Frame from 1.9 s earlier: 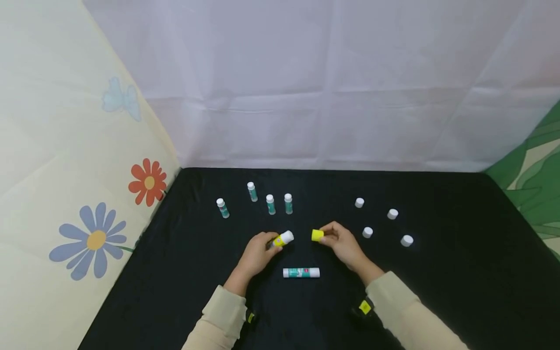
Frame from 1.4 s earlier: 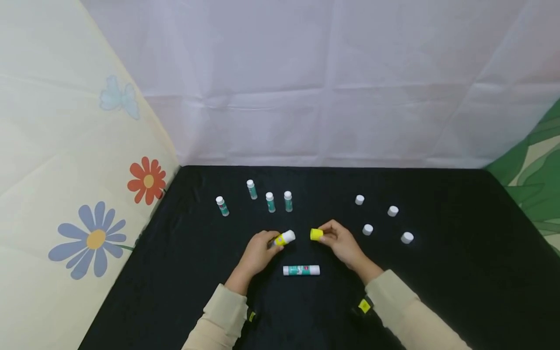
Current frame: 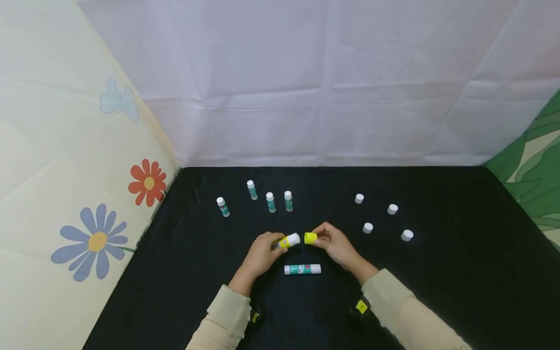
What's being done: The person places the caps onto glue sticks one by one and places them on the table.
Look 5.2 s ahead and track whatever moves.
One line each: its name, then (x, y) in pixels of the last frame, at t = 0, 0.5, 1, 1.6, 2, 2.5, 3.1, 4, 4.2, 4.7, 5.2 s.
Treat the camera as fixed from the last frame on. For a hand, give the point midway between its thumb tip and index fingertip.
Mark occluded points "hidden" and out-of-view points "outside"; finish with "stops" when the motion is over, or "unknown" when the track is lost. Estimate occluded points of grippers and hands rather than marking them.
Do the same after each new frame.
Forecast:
yellow glue stick cap: (311, 238) (309, 239) (308, 240) (307, 241) (306, 242) (305, 243) (304, 245) (303, 247) stops

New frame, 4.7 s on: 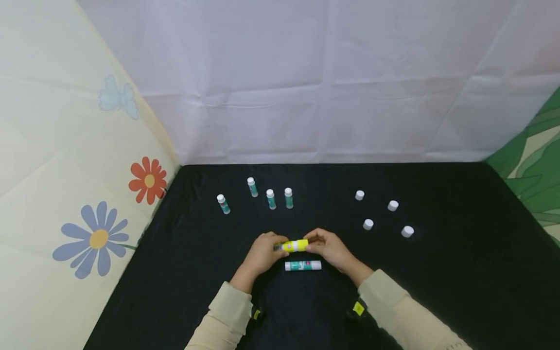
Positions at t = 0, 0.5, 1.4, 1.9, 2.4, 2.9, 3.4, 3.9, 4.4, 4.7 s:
right hand: (317, 245) (316, 246) (316, 246) (317, 246) (317, 246) (318, 245) (321, 243) (331, 242) (349, 239) (358, 237)

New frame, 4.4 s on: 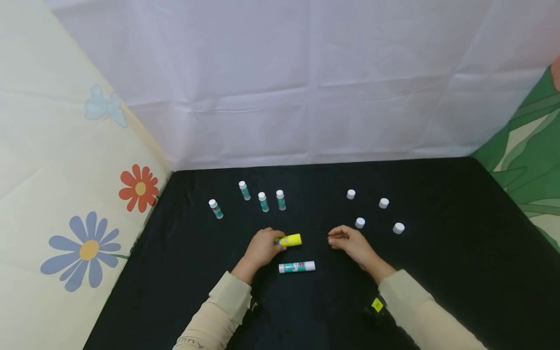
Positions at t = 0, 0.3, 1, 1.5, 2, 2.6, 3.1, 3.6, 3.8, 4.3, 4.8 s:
left hand: (297, 242) (296, 242) (294, 242) (294, 242) (293, 240) (284, 234) (260, 231) (246, 228) (241, 227) (232, 223) (228, 219)
right hand: (342, 238) (351, 236) (367, 231) (374, 229) (377, 227) (377, 226) (375, 224) (375, 223) stops

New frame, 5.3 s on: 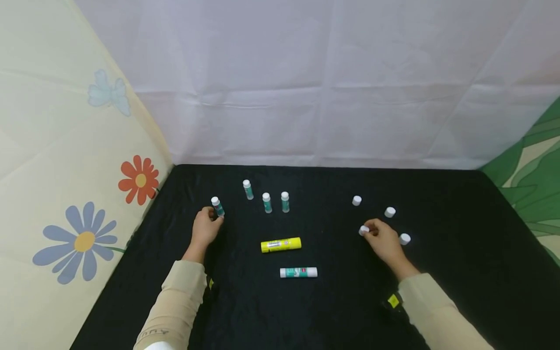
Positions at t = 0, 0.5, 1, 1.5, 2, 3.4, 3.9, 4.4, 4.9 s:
green and white glue stick: (218, 206) (218, 206) (218, 206) (218, 206) (217, 209) (238, 218) (246, 222) (251, 223) (255, 226)
white glue stick cap: (363, 230) (363, 230) (364, 231) (364, 231) (365, 232) (350, 233) (347, 232) stops
left hand: (228, 213) (228, 208) (230, 208) (230, 208) (231, 212) (251, 218) (259, 222) (264, 225) (268, 227)
right hand: (376, 229) (377, 230) (377, 230) (377, 228) (378, 231) (364, 233) (362, 233) stops

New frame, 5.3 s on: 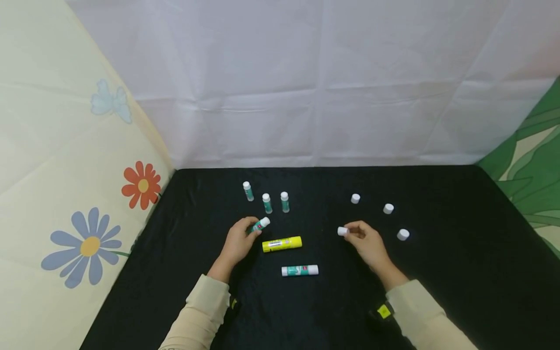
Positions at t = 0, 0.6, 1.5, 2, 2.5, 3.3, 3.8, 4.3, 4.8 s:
green and white glue stick: (259, 227) (264, 228) (273, 232) (276, 234) (278, 235) (282, 238) (285, 241) stops
white glue stick cap: (343, 231) (339, 233) (332, 236) (330, 238) (326, 240) (325, 241) stops
left hand: (271, 228) (276, 229) (285, 233) (289, 235) (291, 237) (296, 239) (299, 242) stops
right hand: (356, 231) (352, 233) (346, 237) (343, 239) (340, 241) (338, 242) stops

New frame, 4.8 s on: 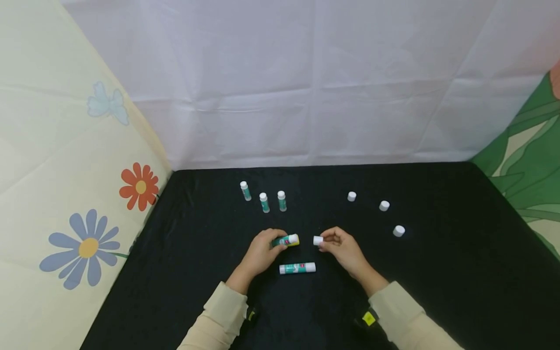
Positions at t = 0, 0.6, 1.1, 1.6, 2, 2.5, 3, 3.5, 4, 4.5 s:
green and white glue stick: (285, 241) (287, 242) (288, 245) (289, 245) (290, 246) (290, 247) stops
white glue stick cap: (318, 241) (317, 242) (315, 242) (315, 244) (313, 245) (311, 246) (310, 247) (308, 250) stops
left hand: (298, 242) (301, 244) (302, 245) (303, 246) (304, 248) (304, 249) stops
right hand: (332, 241) (330, 242) (330, 242) (328, 244) (327, 245) (325, 247) (323, 248) (322, 249) stops

